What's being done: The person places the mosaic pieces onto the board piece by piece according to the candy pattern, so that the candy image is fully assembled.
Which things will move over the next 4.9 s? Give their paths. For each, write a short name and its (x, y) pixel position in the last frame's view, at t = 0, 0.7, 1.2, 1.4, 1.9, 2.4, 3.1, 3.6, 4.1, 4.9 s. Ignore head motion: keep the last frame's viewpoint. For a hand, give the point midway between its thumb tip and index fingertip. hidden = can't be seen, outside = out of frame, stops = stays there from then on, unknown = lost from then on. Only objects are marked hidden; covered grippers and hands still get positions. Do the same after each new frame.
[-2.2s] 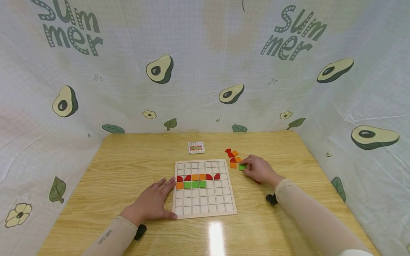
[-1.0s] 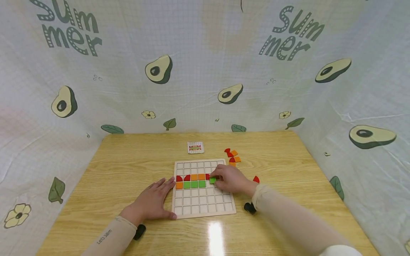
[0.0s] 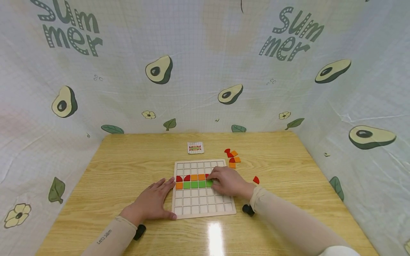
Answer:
orange square tile: (233, 166) (233, 166) (233, 166) (233, 166) (234, 168) (233, 169) (226, 174) (218, 183) stops
right hand: (211, 184) (230, 171) (236, 168) (235, 168) (236, 169) (236, 170) (228, 177) (219, 184) (218, 185) (236, 181)

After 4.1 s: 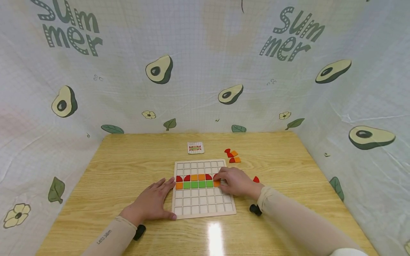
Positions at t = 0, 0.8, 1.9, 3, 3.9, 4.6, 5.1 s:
red quarter-circle tile: (256, 179) hidden (256, 180) (252, 179) (247, 181) stops
right hand: (218, 185) (236, 181) (257, 183) (255, 183) (248, 183) (245, 185) (245, 185)

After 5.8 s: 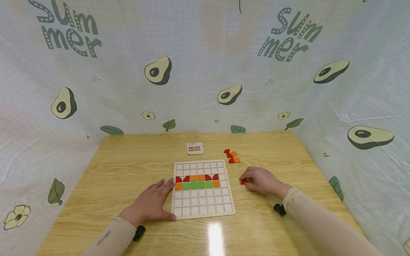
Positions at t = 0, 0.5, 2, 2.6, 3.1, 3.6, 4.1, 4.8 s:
red quarter-circle tile: (243, 182) (244, 182) (235, 182) (232, 182) (215, 183) (195, 186) (179, 193) (177, 195)
right hand: (244, 185) (245, 185) (235, 185) (231, 186) (215, 187) (193, 190) (178, 197) (178, 196)

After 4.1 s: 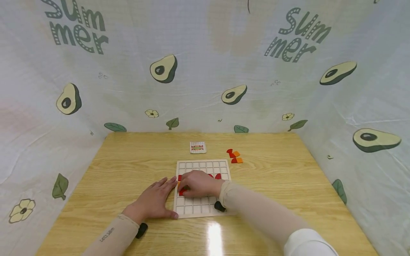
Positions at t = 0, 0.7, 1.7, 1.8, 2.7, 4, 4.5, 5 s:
red quarter-circle tile: (234, 161) (234, 161) (234, 161) (234, 161) (235, 168) (236, 170) stops
right hand: (181, 195) (181, 194) (238, 165) (238, 165) (236, 169) (237, 173) stops

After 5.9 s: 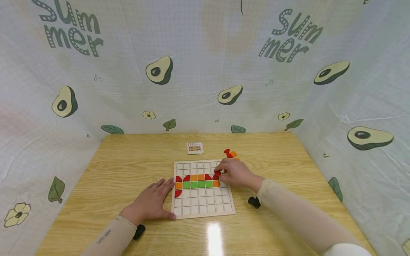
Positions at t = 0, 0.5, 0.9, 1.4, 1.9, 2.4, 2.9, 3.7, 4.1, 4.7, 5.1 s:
red quarter-circle tile: (217, 173) (203, 181) (191, 188) (186, 192) stops
orange square tile: (237, 160) (237, 160) (237, 160) (237, 160) (237, 160) (237, 160) (237, 160) (237, 161) (237, 163) (238, 164) (232, 167)
right hand: (219, 176) (203, 183) (191, 191) (185, 196) (185, 196) (192, 191) (228, 169) (238, 163) (239, 165) (239, 166) (233, 169)

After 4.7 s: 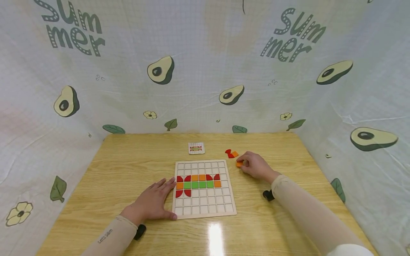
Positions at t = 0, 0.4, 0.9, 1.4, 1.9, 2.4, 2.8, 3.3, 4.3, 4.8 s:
orange square tile: (239, 164) (233, 167) (220, 176) (207, 183) (197, 190) stops
right hand: (240, 166) (235, 169) (221, 178) (207, 186) (197, 192) (194, 196) (194, 196) (207, 185) (238, 158) (237, 156)

